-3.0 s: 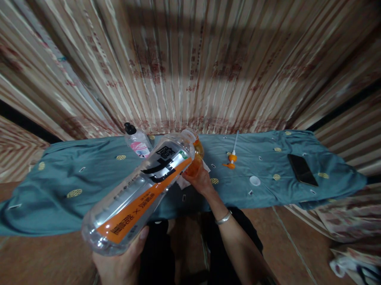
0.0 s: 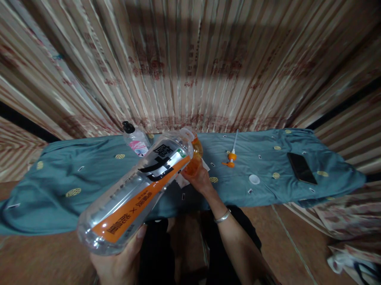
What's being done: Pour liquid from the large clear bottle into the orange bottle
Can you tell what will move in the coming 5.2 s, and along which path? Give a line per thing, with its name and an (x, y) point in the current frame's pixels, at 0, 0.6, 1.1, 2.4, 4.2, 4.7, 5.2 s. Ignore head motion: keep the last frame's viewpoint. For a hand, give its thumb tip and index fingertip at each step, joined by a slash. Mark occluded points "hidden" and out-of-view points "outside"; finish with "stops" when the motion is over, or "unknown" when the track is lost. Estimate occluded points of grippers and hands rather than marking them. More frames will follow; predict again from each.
left hand: (148, 213)/(125, 212) (148, 211)/(124, 212) (146, 211)/(125, 199) (144, 215)/(122, 202) unknown

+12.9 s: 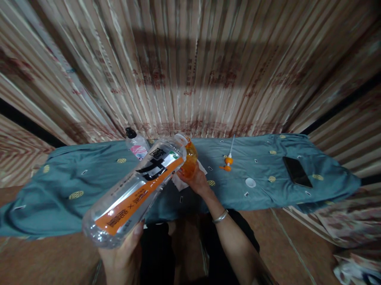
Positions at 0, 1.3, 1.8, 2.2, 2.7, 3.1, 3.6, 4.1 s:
left hand: (142, 214)/(122, 200) (152, 213)/(127, 209) (151, 213)/(125, 212) (147, 217)/(124, 209) (150, 216)/(124, 213) (148, 216)/(123, 210) (147, 217)/(125, 214) (148, 218)/(125, 213)

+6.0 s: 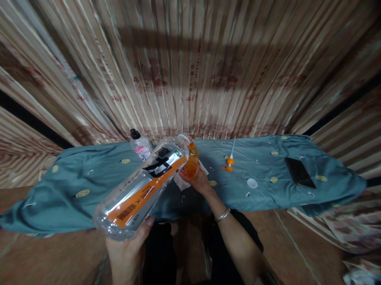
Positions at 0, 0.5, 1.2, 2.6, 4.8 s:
left hand: (155, 212)/(136, 208) (157, 209)/(133, 196) (158, 210)/(133, 198) (157, 210)/(135, 202) (156, 213)/(131, 199)

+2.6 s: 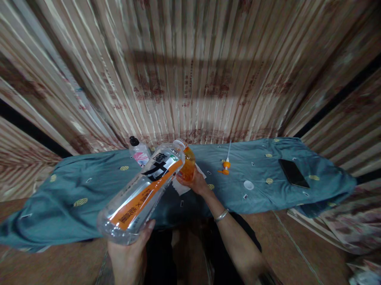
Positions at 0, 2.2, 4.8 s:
left hand: (156, 213)/(135, 206) (156, 216)/(132, 203) (157, 219)/(134, 215)

